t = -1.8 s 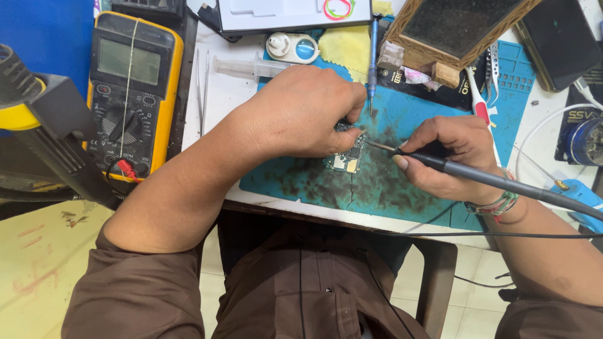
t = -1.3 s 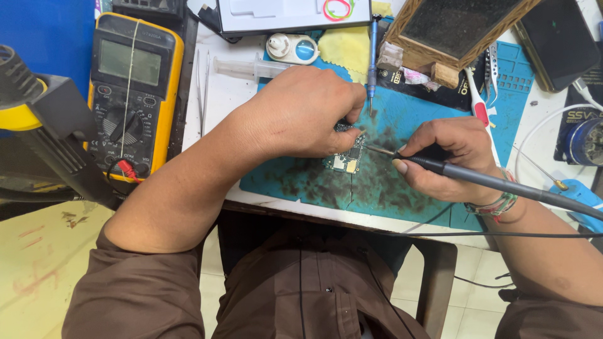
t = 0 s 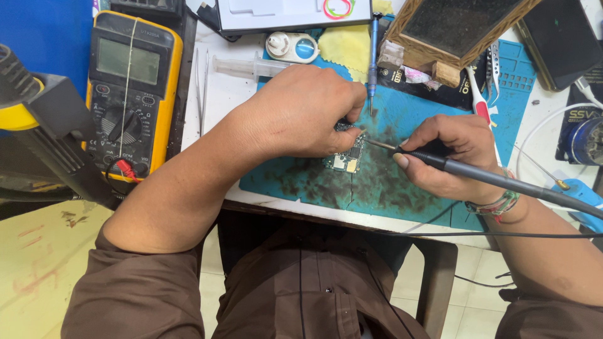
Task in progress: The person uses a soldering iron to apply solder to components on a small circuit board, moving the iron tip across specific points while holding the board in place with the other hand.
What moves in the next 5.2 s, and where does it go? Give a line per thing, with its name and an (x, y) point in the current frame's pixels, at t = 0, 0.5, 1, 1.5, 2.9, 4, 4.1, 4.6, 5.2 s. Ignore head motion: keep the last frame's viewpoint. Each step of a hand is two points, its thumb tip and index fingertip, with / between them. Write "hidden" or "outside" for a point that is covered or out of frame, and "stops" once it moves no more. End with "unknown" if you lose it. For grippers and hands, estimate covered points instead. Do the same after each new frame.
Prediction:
small green circuit board: (347, 151) (347, 151) (347, 150) (347, 151) (351, 141) (350, 141) (354, 137) (362, 131) (367, 126)
left hand: (352, 136)/(344, 116) (352, 137)/(343, 117) (352, 136)/(344, 116) (352, 136)/(344, 116) (340, 163)/(354, 109) (330, 157)/(342, 114) (340, 154)/(340, 109) (337, 152)/(344, 105) (343, 147)/(352, 98)
right hand: (403, 158)/(413, 153) (402, 162)/(413, 155) (403, 157)/(414, 150) (404, 158)/(414, 154) (405, 156)/(417, 152) (415, 147)/(428, 144) (415, 147)/(429, 142) (400, 164)/(410, 156) (399, 162)/(410, 154)

